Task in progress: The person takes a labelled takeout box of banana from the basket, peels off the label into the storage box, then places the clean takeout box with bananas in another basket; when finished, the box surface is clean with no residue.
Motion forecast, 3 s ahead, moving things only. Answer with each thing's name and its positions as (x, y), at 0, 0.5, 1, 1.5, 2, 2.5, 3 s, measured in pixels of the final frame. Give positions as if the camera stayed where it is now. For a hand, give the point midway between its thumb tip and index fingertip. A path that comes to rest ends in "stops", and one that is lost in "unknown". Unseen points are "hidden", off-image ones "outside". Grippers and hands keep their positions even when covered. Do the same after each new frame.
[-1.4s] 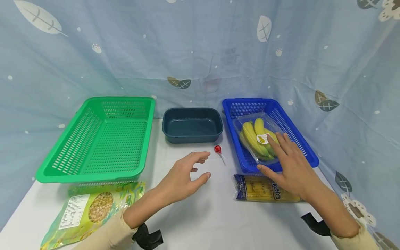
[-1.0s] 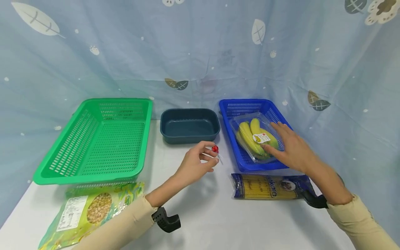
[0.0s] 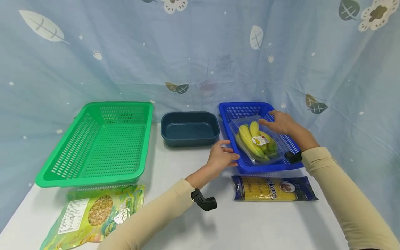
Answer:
clear plastic takeout box of bananas: (257, 140) (256, 140) (254, 140) (258, 128) (259, 126) (258, 122) (244, 124)
white banana sticker label: (260, 140) (260, 141) (256, 141) (256, 130) (256, 126) (256, 123) (237, 124)
left hand: (235, 149) (234, 149) (234, 149) (234, 150) (234, 150) (229, 142) (221, 136)
right hand: (265, 116) (265, 120) (263, 122) (274, 109) (284, 107) (289, 108) (280, 115)

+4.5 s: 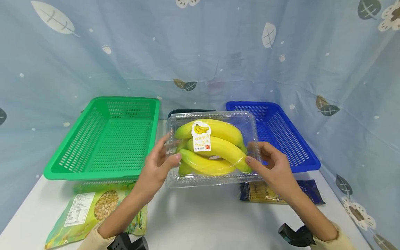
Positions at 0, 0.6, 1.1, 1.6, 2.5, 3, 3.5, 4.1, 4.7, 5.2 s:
clear plastic takeout box of bananas: (212, 148) (205, 172) (201, 180) stops
white banana sticker label: (201, 136) (195, 159) (192, 168) stops
left hand: (173, 144) (170, 166) (170, 175) (167, 172) stops
right hand: (248, 153) (237, 171) (232, 174) (226, 173) (211, 162) (190, 160) (183, 161) (187, 162) (188, 164) (192, 164)

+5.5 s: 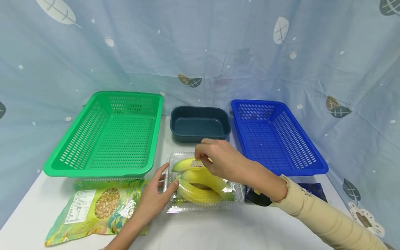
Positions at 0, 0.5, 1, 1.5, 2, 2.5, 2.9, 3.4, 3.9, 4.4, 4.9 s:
white banana sticker label: (197, 162) (203, 149) (206, 139) (208, 129) (205, 127) (203, 126) (205, 125) stops
right hand: (198, 161) (204, 147) (206, 134) (209, 123) (206, 118) (203, 120) (206, 119) (208, 117) (210, 119) (212, 124) (222, 137)

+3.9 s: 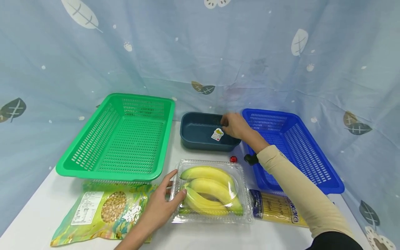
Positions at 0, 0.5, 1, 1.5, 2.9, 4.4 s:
clear plastic takeout box of bananas: (211, 191) (211, 191) (211, 191) (211, 191) (210, 191) (204, 187)
left hand: (180, 180) (180, 180) (180, 179) (179, 179) (179, 179) (157, 172)
right hand: (221, 126) (223, 132) (233, 147) (240, 168) (238, 184) (244, 175)

